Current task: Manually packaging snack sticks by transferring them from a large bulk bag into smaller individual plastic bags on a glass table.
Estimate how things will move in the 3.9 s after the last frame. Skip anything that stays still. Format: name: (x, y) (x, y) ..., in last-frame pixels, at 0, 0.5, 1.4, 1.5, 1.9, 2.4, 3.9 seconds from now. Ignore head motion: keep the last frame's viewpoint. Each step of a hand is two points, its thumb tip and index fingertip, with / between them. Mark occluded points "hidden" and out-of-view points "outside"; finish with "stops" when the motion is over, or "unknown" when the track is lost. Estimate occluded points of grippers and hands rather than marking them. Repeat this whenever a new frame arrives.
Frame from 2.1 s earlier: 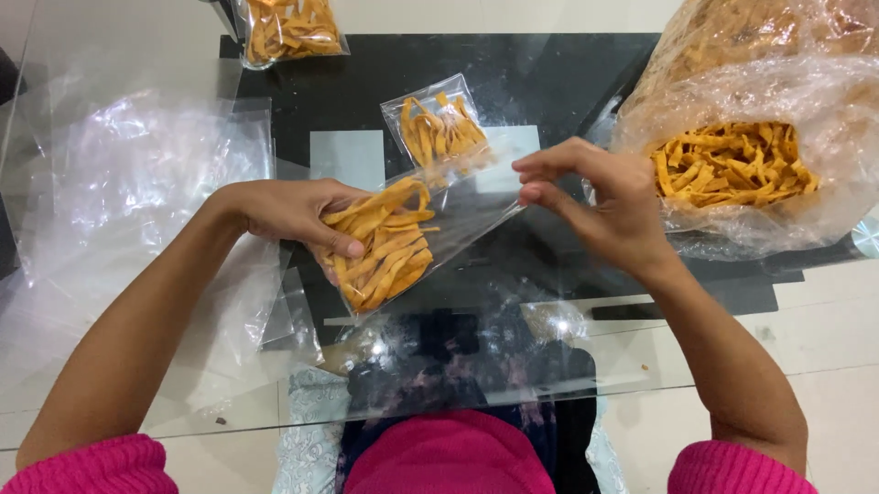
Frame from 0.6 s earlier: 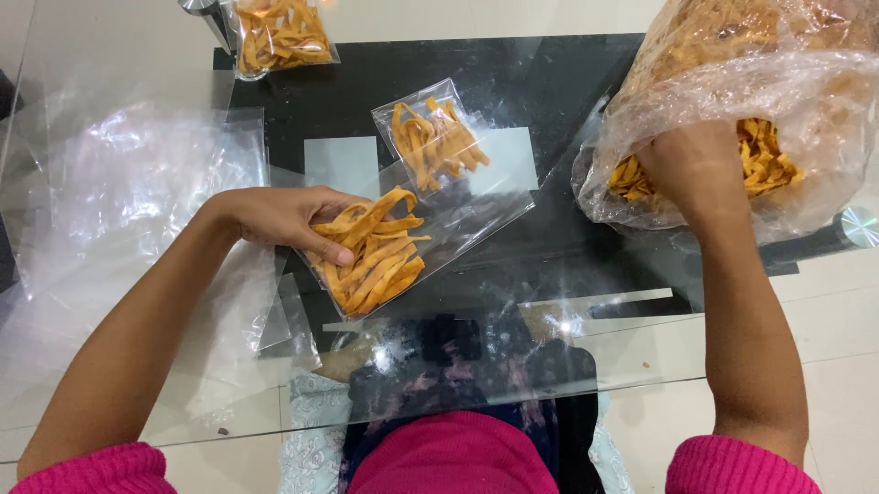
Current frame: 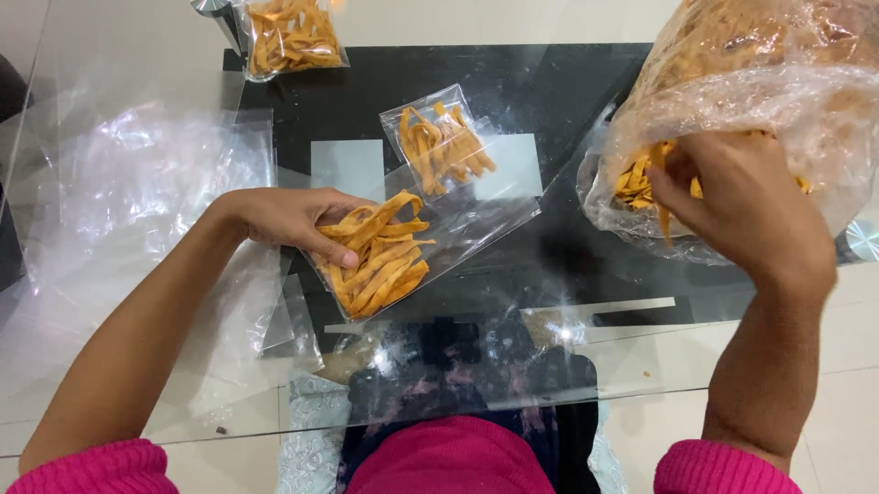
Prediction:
small clear bag of snack sticks: (400, 247) (401, 248) (399, 250) (399, 250) (396, 251) (398, 251) (384, 259)
orange snack stick: (663, 203) (571, 160) (528, 185) (526, 185) (452, 233) (477, 182) (369, 224)
right hand: (656, 168)/(666, 158) (620, 133)/(638, 123) (578, 140)/(573, 130) (577, 143)/(568, 132) (497, 212)/(490, 202) (528, 160)/(530, 150) (456, 232)/(410, 220)

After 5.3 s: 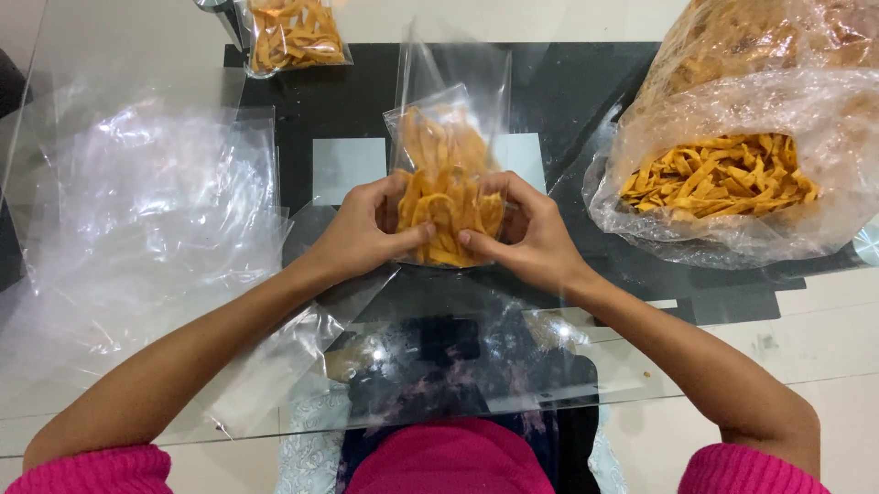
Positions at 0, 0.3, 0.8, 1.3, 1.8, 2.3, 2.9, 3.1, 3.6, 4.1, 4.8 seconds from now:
small clear bag of snack sticks: (448, 206) (442, 217) (443, 217) (452, 213) (450, 233) (442, 241) (454, 232) (460, 233) (468, 233) (482, 234) (454, 216)
left hand: (440, 236)/(432, 197) (447, 240)/(437, 189) (455, 236)/(443, 189) (436, 210)/(436, 167) (437, 216)/(438, 176) (448, 225)/(443, 169) (416, 177)/(434, 170) (405, 170)/(383, 136) (435, 214)/(425, 151) (430, 213)/(423, 173) (408, 172)/(398, 165)
right hand: (456, 236)/(465, 191) (464, 229)/(473, 198) (463, 225)/(463, 205) (487, 199)/(486, 181) (486, 201)/(485, 192) (476, 224)/(475, 194) (499, 192)/(506, 163) (511, 185)/(532, 153) (518, 188)/(507, 159) (531, 184)/(519, 162) (466, 271)/(491, 137)

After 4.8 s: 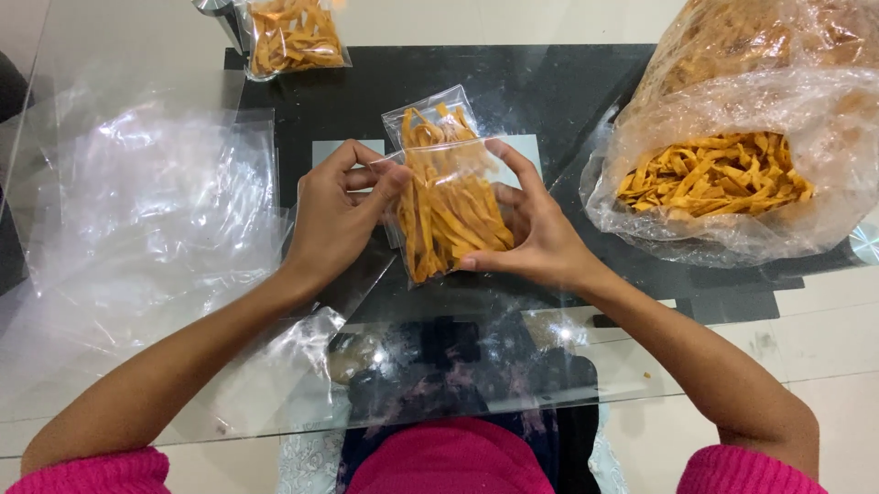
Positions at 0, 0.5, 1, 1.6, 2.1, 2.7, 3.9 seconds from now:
small clear bag of snack sticks: (452, 215) (462, 199) (458, 179) (396, 15) (383, 29) (395, 30) (395, 30)
small clear bag of snack sticks: (295, 36) (295, 36) (295, 36) (292, 25) (283, 47) (424, 142) (370, 219)
left hand: (406, 173)/(396, 166) (432, 224)/(408, 160) (422, 201)/(394, 147) (289, 17)/(236, 22) (286, 69)/(260, 27) (410, 168)/(401, 115) (292, 267)/(302, 260)
right hand: (464, 270)/(488, 138) (468, 217)/(477, 180) (460, 196)/(471, 168) (402, 3)/outside (402, 0)/outside (475, 156)/(454, 110) (385, 217)/(368, 194)

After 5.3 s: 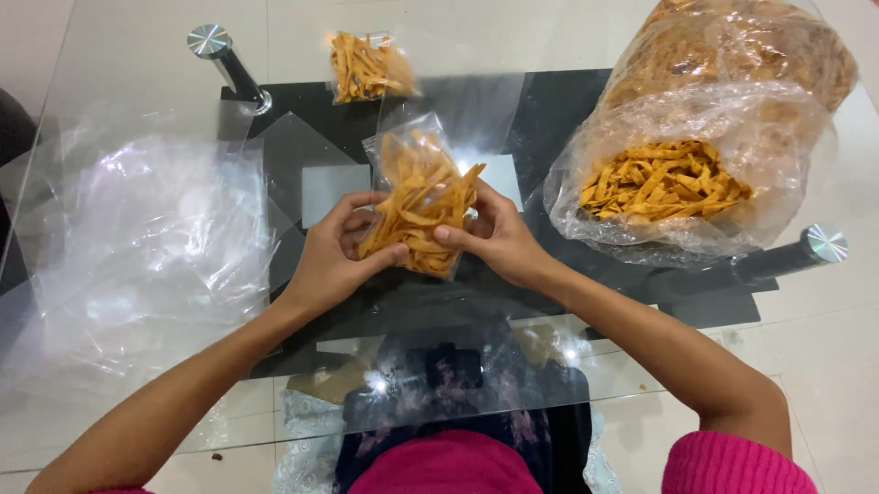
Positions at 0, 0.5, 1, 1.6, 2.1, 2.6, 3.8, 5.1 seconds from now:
small clear bag of snack sticks: (426, 213) (383, 220) (381, 225) (378, 219) (382, 222) (379, 227) (380, 232) (379, 236)
orange snack stick: hidden hidden hidden hidden hidden hidden (559, 164) (559, 183)
left hand: (407, 255)/(388, 193) (341, 213)/(349, 189) (311, 191)/(336, 194) (335, 208)/(332, 186) (329, 199)/(287, 160) (317, 194)/(318, 175) (309, 196)/(316, 203) (335, 212)/(326, 200)
right hand: (431, 230)/(432, 183) (493, 172)/(498, 145) (486, 170)/(493, 152) (524, 165)/(530, 157) (631, 166)/(646, 189) (599, 123)/(610, 147) (627, 127)/(622, 130) (617, 175)/(626, 167)

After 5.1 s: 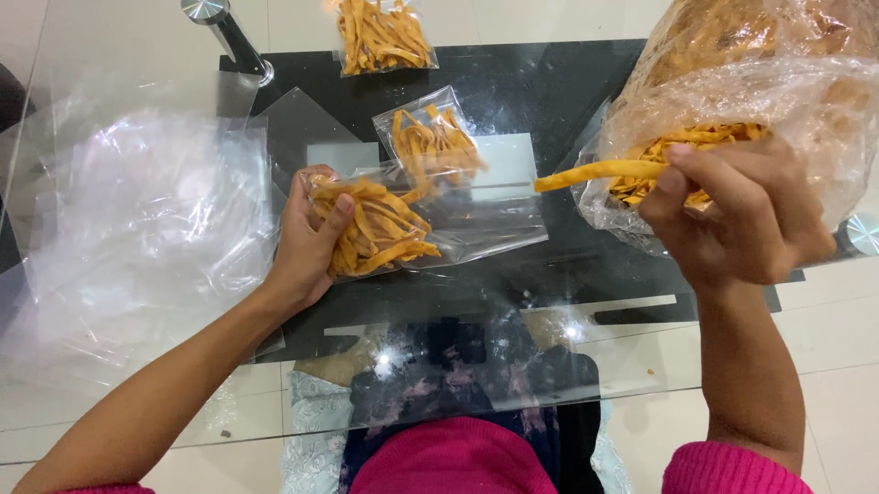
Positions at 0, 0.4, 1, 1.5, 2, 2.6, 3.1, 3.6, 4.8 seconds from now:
small clear bag of snack sticks: (394, 222) (398, 224) (404, 223) (400, 233) (399, 235) stops
orange snack stick: (602, 170) (567, 169) (457, 174) (389, 192) (381, 205) (389, 213) (391, 222) (395, 233) (396, 243)
left hand: (347, 196)/(336, 182) (355, 202)/(340, 182) (371, 215)/(344, 178) (384, 240)/(352, 180) (366, 211)/(364, 185) (364, 208)/(371, 190) (373, 212)/(379, 188) (361, 202)/(369, 177) (369, 206)/(366, 182)
right hand: (672, 164)/(683, 155) (634, 173)/(642, 170) (521, 177)/(527, 162) (483, 230)/(456, 209) (478, 234)/(437, 211) (479, 243)/(438, 216) (481, 256)/(438, 237) (486, 243)/(451, 238) (483, 260)/(447, 263)

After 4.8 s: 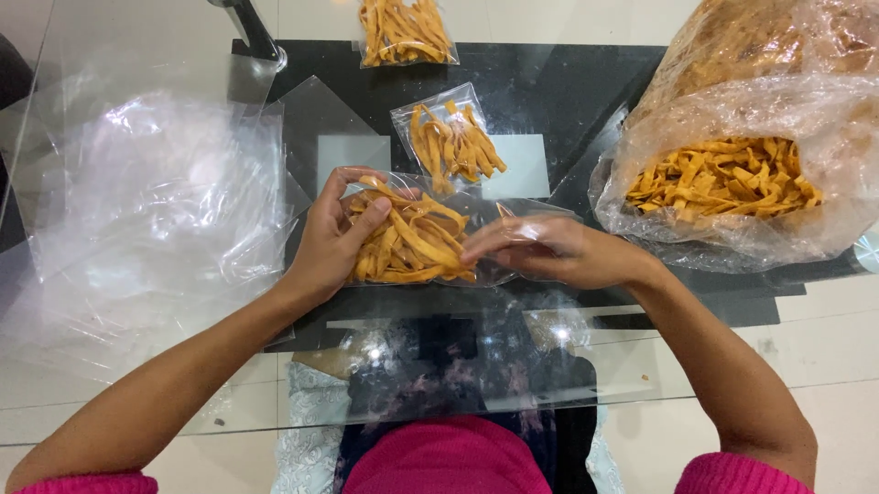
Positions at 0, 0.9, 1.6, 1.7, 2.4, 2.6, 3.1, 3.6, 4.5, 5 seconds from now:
small clear bag of snack sticks: (416, 235) (415, 236) (416, 233) (417, 230) (418, 229) (419, 229) (416, 231) (415, 228) (414, 240) (407, 189)
orange snack stick: (413, 237) (412, 239) (410, 232) (410, 225) (412, 200) (413, 204) (408, 204) (408, 198) (404, 212) hidden
left hand: (387, 199)/(384, 175) (393, 203)/(386, 178) (388, 198)/(383, 173) (385, 197)/(380, 172) (399, 230)/(387, 170) (396, 218)/(394, 176) (393, 215)/(392, 180) (391, 210)/(389, 179) (404, 213)/(406, 192) (338, 180)/(350, 147)
right hand: (499, 259)/(464, 260) (518, 268)/(466, 277) (524, 268)/(462, 274) (527, 258)/(464, 266) (529, 247)/(481, 216) (527, 240)/(484, 219) (515, 247)/(477, 229) (518, 237)/(476, 216) (495, 255)/(454, 217) (510, 224)/(496, 180)

